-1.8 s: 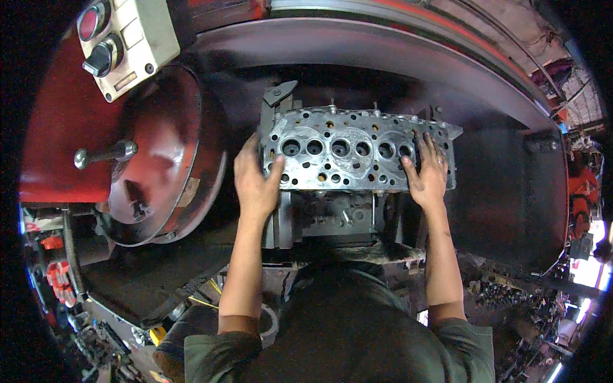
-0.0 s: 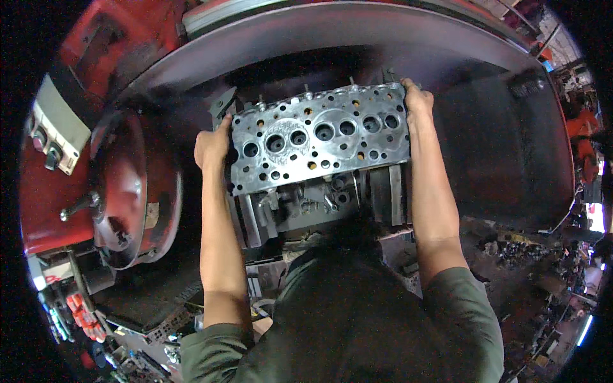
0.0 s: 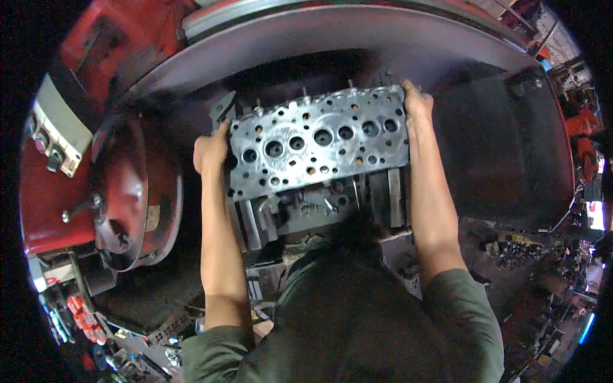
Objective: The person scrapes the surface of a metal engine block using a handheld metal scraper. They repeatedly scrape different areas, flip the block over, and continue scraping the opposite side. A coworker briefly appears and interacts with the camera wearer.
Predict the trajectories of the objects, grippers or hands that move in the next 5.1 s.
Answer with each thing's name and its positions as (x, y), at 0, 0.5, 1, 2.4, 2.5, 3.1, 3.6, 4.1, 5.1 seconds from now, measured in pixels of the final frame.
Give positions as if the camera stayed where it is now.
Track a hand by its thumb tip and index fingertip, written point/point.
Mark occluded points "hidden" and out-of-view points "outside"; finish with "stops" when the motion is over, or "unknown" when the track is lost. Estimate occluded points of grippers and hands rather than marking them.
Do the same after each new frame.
metal engine cylinder head: (314, 143) (325, 167) (327, 175) (323, 174) (324, 173) (330, 163) (342, 161) (327, 162) (322, 177)
left hand: (228, 122)/(209, 144) (199, 176)/(201, 178) (199, 199)/(199, 195) (246, 215)/(206, 197) (246, 213)/(205, 196) (225, 201)/(201, 192) (237, 186)/(222, 170) (200, 171)/(191, 159) (203, 175)/(202, 163)
right hand: (403, 82)/(403, 88) (452, 151)/(447, 149) (448, 172)/(447, 163) (439, 183)/(446, 166) (440, 183)/(447, 166) (451, 176)/(459, 164) (452, 173)/(460, 161) (450, 173)/(458, 161) (325, 213)/(332, 205)

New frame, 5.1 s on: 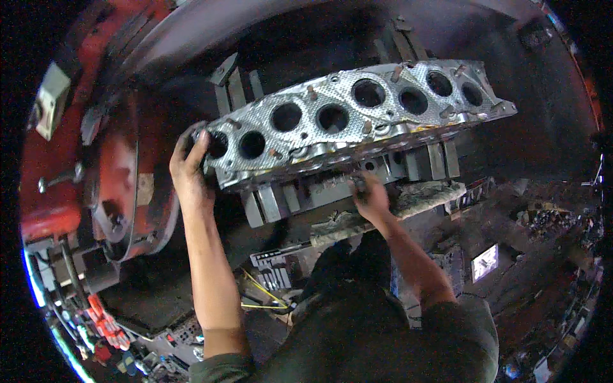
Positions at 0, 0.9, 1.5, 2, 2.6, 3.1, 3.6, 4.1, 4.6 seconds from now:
metal engine cylinder head: (347, 123) (382, 113) (386, 106) (386, 112) (388, 110) stops
flat metal scraper plate: hidden (383, 201) (506, 135) (498, 134) (506, 82) (460, 63) (447, 62) (443, 60) (458, 66)
left hand: (204, 133)/(204, 124) (277, 129)/(233, 68) (356, 111)/(318, 73) (351, 106)/(323, 74) (353, 110)/(326, 76) stops
right hand: (354, 180)/(360, 171) (391, 192)/(392, 182) (513, 120)/(516, 102) (505, 119)/(502, 108) (508, 68)/(510, 59) (461, 44)/(463, 41) (439, 39)/(423, 42) (419, 34)/(421, 36) (445, 36)/(447, 39)

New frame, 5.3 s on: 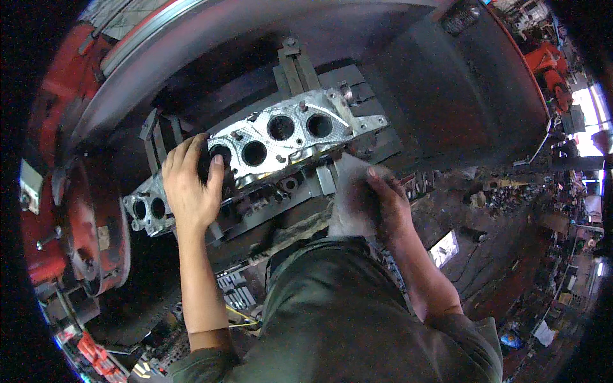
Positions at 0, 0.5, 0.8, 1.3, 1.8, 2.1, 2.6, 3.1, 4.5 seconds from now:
flat metal scraper plate: (356, 196) (358, 178) (335, 178) (334, 178) (328, 180) (321, 181) (320, 177) (326, 175) (330, 178)
right hand: (371, 166)/(361, 164) (365, 148)/(361, 145) (342, 148)/(345, 144) (339, 161)/(335, 156) (333, 163)/(333, 159) (325, 163)/(326, 159) (323, 162)/(322, 156) (328, 156)/(325, 156) (325, 166)/(322, 155)

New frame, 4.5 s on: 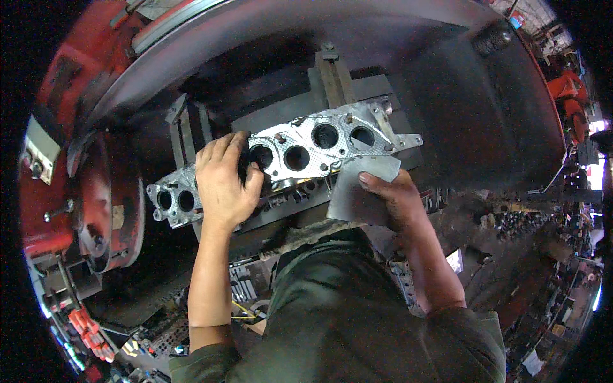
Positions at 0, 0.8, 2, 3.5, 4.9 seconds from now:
metal engine cylinder head: (282, 160) (282, 162) (281, 163) (280, 166) (254, 173)
flat metal scraper plate: (362, 190) (353, 192) (360, 184) (354, 215) (162, 224)
left hand: (251, 167)/(242, 133) (251, 172)/(242, 135) (251, 174)/(243, 138) (253, 169)/(241, 139) (157, 221)/(154, 209)
right hand: (360, 178)/(356, 166) (346, 182)/(346, 167) (352, 175)/(344, 160) (351, 205)/(352, 192) (264, 159)/(271, 125)

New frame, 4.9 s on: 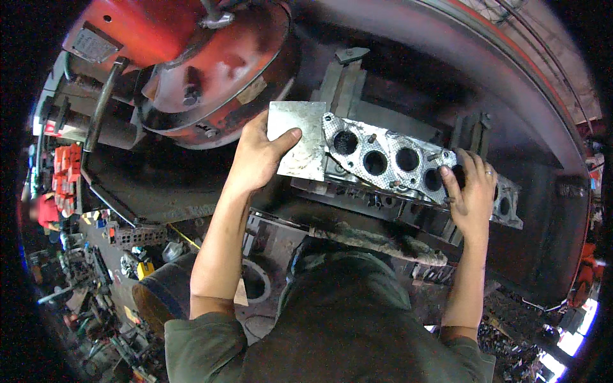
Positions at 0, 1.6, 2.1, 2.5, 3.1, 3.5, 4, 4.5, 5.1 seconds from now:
flat metal scraper plate: (297, 140) (307, 139) (307, 129) (306, 138) (313, 124) (317, 119) (310, 132) (308, 143) (318, 144)
left hand: (300, 134)/(296, 119) (306, 126)/(309, 116) (316, 116)/(322, 115) (310, 120)/(311, 113) (324, 107)/(321, 106) (336, 106)/(338, 103) (327, 111)/(331, 118) (310, 116)/(314, 118) (317, 115)/(322, 119)

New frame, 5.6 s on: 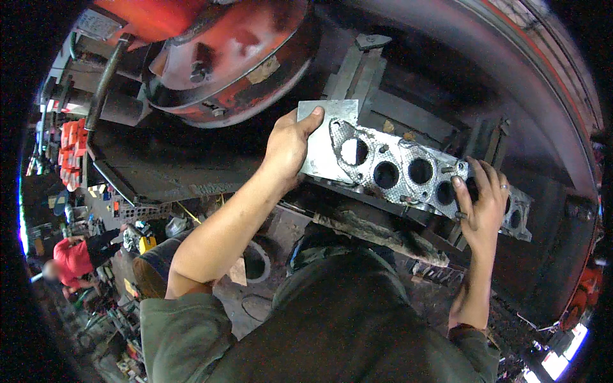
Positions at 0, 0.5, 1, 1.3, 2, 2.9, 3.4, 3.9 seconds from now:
flat metal scraper plate: (328, 140) (321, 145) (337, 131) (356, 117) (330, 136) (329, 184) (327, 195) (341, 200)
left hand: (321, 107)/(331, 112) (310, 123)/(313, 122) (341, 102)/(343, 106) (364, 101)/(363, 108) (324, 103)/(337, 109) (313, 161)/(320, 160) (327, 189)/(326, 176) (341, 189)/(337, 179)

